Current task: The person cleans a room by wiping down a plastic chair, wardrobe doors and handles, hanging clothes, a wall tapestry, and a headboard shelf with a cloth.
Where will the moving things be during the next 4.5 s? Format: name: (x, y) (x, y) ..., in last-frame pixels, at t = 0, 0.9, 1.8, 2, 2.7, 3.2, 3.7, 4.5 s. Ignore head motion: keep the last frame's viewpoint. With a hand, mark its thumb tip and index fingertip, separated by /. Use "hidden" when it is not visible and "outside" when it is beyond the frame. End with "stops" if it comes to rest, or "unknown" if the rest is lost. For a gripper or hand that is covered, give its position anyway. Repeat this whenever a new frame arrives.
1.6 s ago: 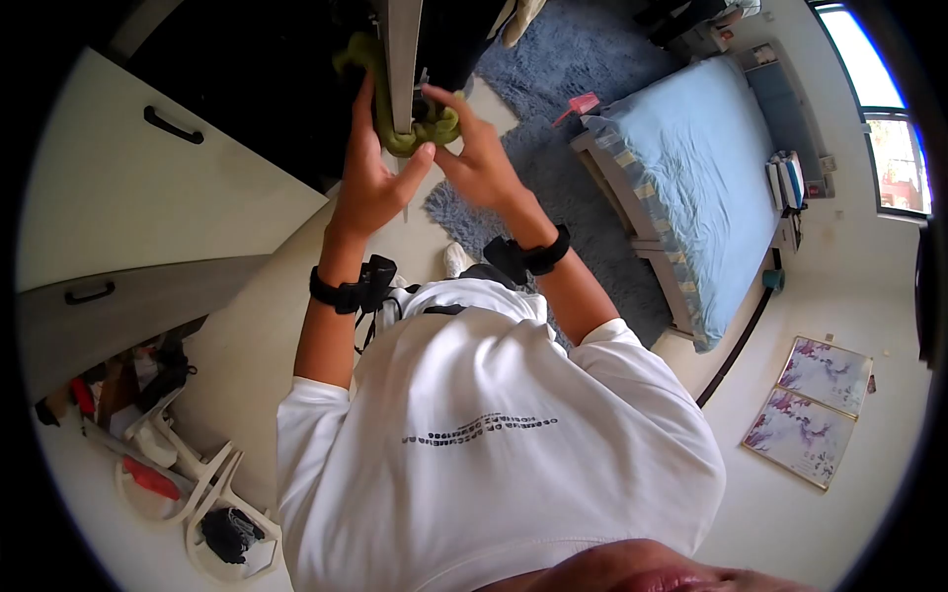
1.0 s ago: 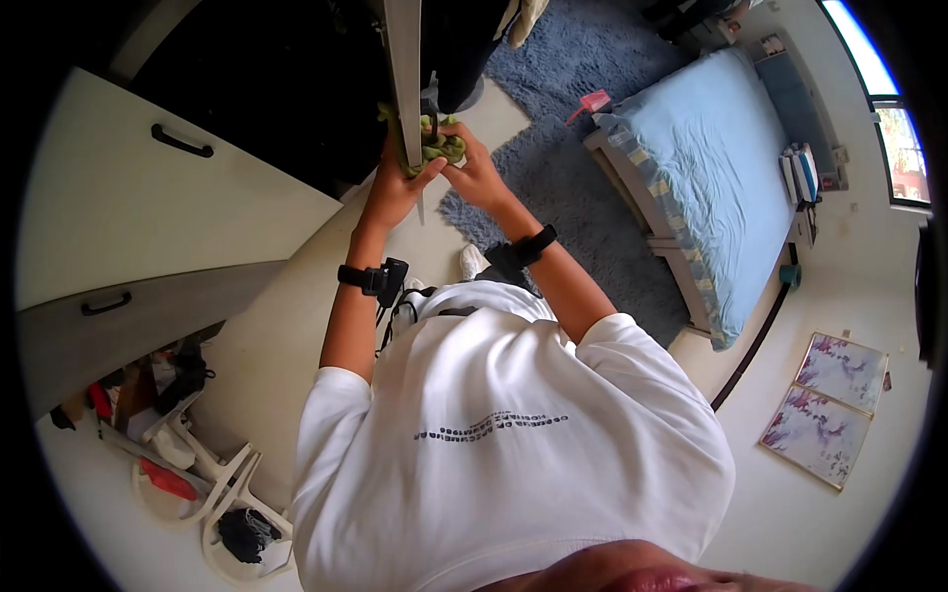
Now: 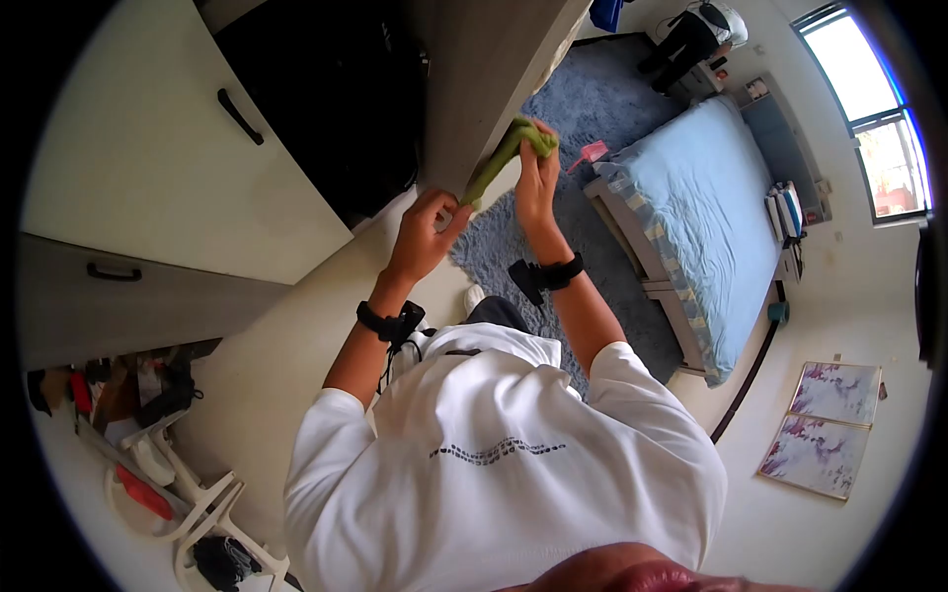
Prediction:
green cloth: (507, 151) (412, 128) (391, 160) (394, 146) (360, 152) (337, 160) (352, 181) (371, 195)
grey wardrobe door: (481, 89) (415, 37) (437, 36) (441, 20) (417, 30) (395, 42) (411, 53) (425, 71)
left hand: (471, 210)/(455, 216) (359, 149)/(346, 135) (377, 192)/(385, 165) (382, 163)/(393, 125) (365, 193)/(363, 146) (334, 182)/(329, 154) (349, 207)/(355, 172) (375, 194)/(376, 171)
right hand: (524, 137)/(525, 120) (448, 131)/(462, 91) (424, 136)/(419, 107) (426, 132)/(421, 93) (384, 146)/(390, 120) (361, 155)/(373, 130) (369, 194)/(379, 171) unknown

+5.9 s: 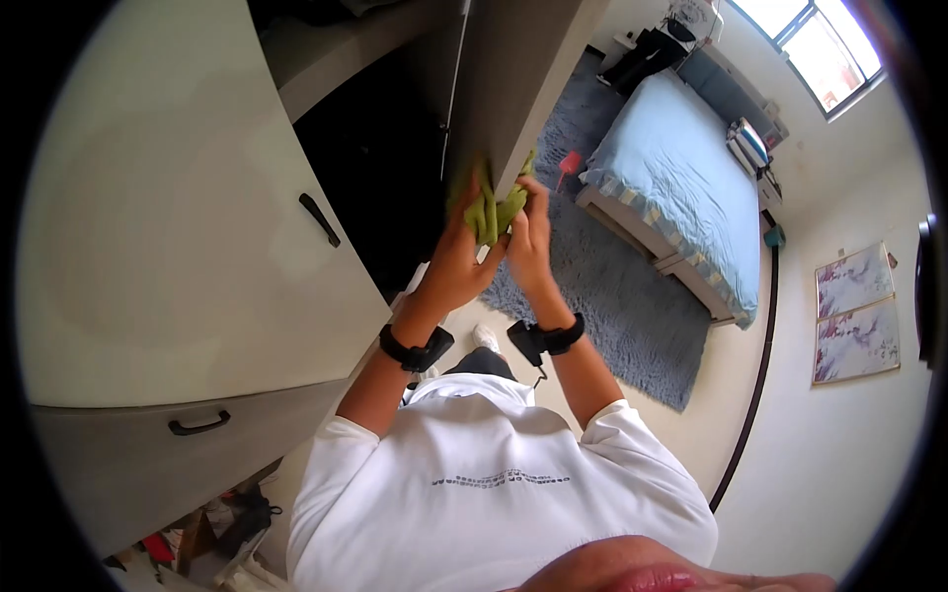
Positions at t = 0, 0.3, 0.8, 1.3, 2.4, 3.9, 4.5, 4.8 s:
green cloth: (492, 212) (467, 226) (422, 219) (407, 217) (401, 227) (421, 372) (401, 413) (378, 412)
grey wardrobe door: (508, 104) (496, 99) (438, 129) (401, 129) (388, 100) (464, 237) stops
white wardrobe door: (178, 244) (178, 244) (178, 244) (178, 244) (161, 221) (143, 297) (170, 264) (183, 292)
left hand: (499, 234)/(478, 177) (463, 250)/(453, 222) (341, 255)/(321, 233) (357, 226)/(328, 208) (370, 247)/(351, 240) (433, 354)/(420, 336) (393, 407)/(390, 384) (357, 416)/(361, 403)
right hand: (513, 210)/(517, 180) (494, 211)/(494, 185) (450, 208)/(442, 190) (402, 204)/(413, 191) (352, 188)/(351, 175) (429, 371)/(440, 355) (437, 421)/(442, 403) (418, 425)/(413, 362)

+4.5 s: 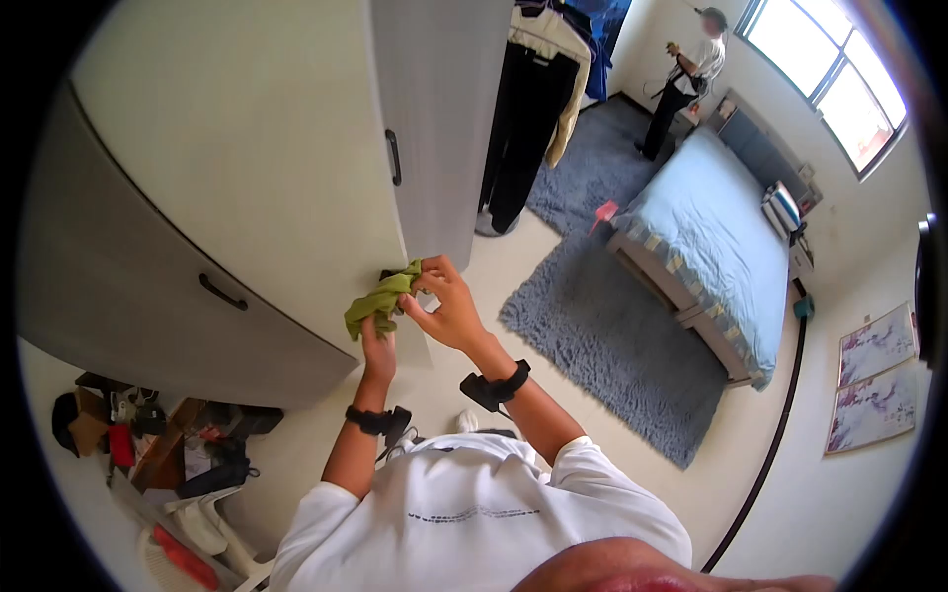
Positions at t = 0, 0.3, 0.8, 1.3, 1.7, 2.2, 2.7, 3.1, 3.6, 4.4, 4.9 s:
green cloth: (381, 300) (365, 307) (363, 316) (359, 335) (367, 362) (377, 353) (390, 343) (390, 352) (378, 376) (383, 237) (309, 192)
white wardrobe door: (259, 155) (262, 164) (266, 195) (273, 207) (278, 204) (271, 190) (292, 195) (296, 200) (313, 189) (283, 163) (261, 135)
left hand: (378, 304)/(381, 287) (348, 304)/(354, 295) (368, 304)/(358, 287) (363, 323)/(367, 306) (364, 347)/(373, 331) (391, 348)/(388, 332) (391, 335)/(383, 332) (394, 346)/(384, 344) (386, 379)/(377, 372) (402, 240)/(394, 231) (317, 186)/(289, 189)
right hand: (404, 301)/(413, 290) (383, 261)/(394, 222) (380, 280)/(387, 271) (382, 291)/(391, 287) (379, 285)/(382, 275) (381, 285)/(386, 279) (381, 290)/(388, 282) (400, 321)/(416, 319) (385, 367)/(397, 355) (428, 278)/(421, 260) (385, 227)/(397, 218)

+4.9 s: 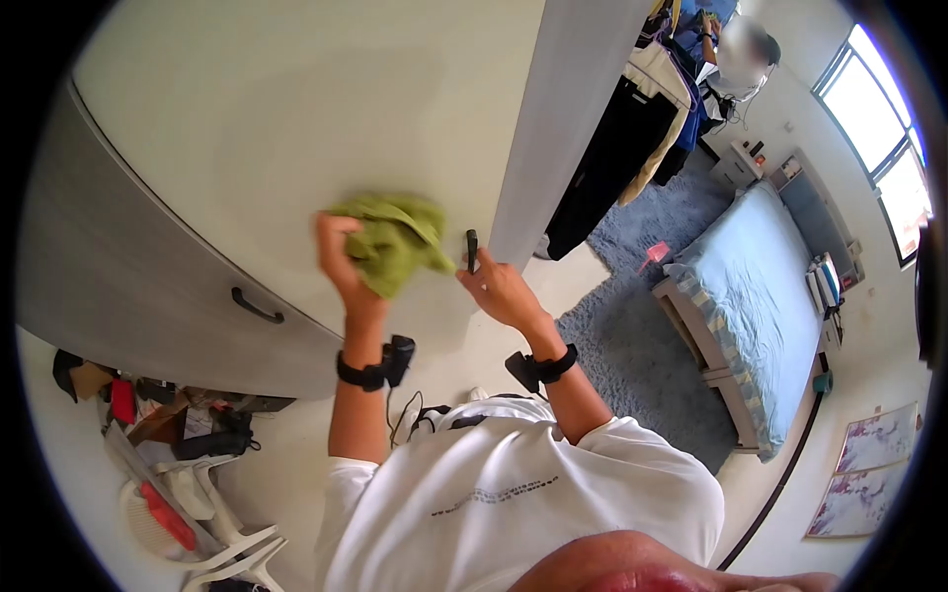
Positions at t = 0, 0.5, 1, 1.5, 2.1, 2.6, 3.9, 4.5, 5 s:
green cloth: (388, 241) (237, 64) (436, 104) (421, 54) (451, 160) (268, 139) hidden (276, 294) (280, 308)
white wardrobe door: (326, 133) (333, 168) (296, 146) (269, 149) (297, 163) (360, 200) (280, 265) stops
left hand: (399, 238)/(360, 230) (274, 34)/outside (468, 113)/(498, 95) (431, 36)/outside (442, 175)/(481, 156) (260, 148)/(268, 103) unknown
right hand: (462, 275)/(475, 264) (450, 216)/(463, 221) (447, 201)/(459, 207) (441, 194)/(454, 201) (441, 204)/(450, 204) (438, 206)/(447, 202) unknown

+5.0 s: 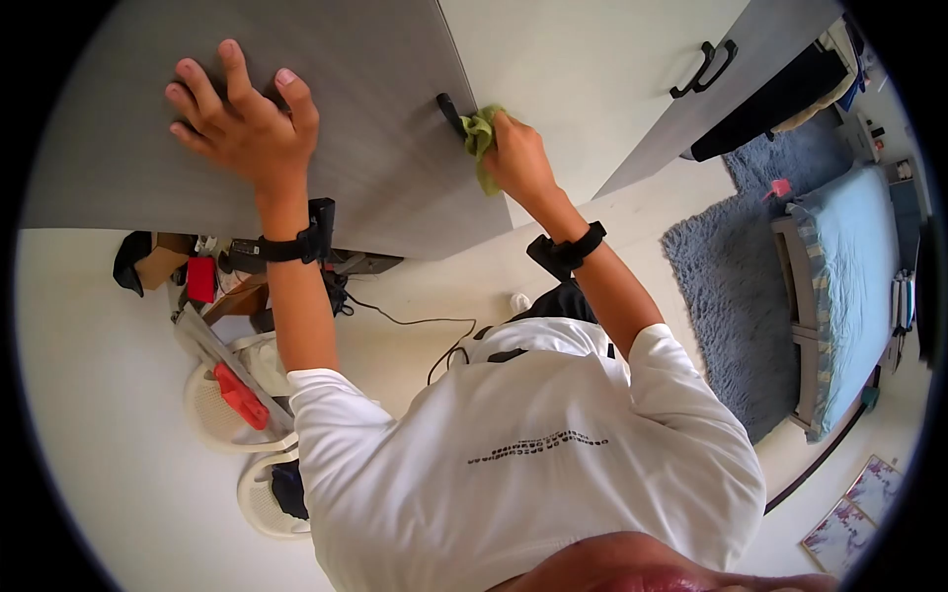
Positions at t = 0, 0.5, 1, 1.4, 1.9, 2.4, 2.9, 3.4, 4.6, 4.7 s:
green cloth: (481, 141) (463, 89) (490, 119) (509, 156) (493, 130) (501, 144) (374, 164) (231, 228) (414, 186) (428, 179)
left hand: (284, 73)/(233, 42) (281, 73)/(232, 44) (294, 87)/(236, 54) (428, 160)/(424, 129) (473, 107)/(479, 55) (470, 122)/(482, 72) (419, 185)/(400, 170) (223, 227)/(212, 228) (413, 183)/(419, 175) (438, 171)/(444, 165)
right hand: (490, 144)/(494, 132) (468, 89)/(483, 80) (490, 79)/(490, 55) (511, 148)/(504, 134) (482, 137)/(480, 122) (488, 142)/(479, 127) (379, 174)/(380, 163) (374, 130)/(357, 92) (654, 239)/(643, 226) (692, 266)/(684, 255)

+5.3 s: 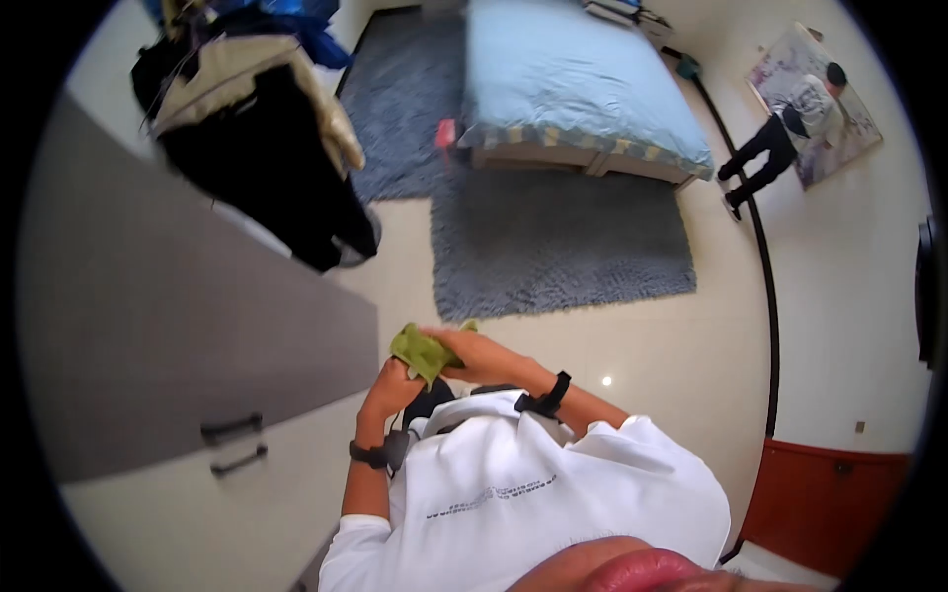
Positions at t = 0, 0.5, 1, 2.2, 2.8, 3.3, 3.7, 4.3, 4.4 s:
green cloth: (424, 352) (438, 212) (467, 111) outside outside outside outside outside outside
left hand: (428, 371)/(426, 347) (438, 207)/(428, 196) (438, 119)/(439, 104) outside outside outside outside outside outside
right hand: (443, 372)/(424, 326) (454, 230)/(456, 225) (503, 95)/(500, 97) outside/(397, 1) outside outside outside outside outside

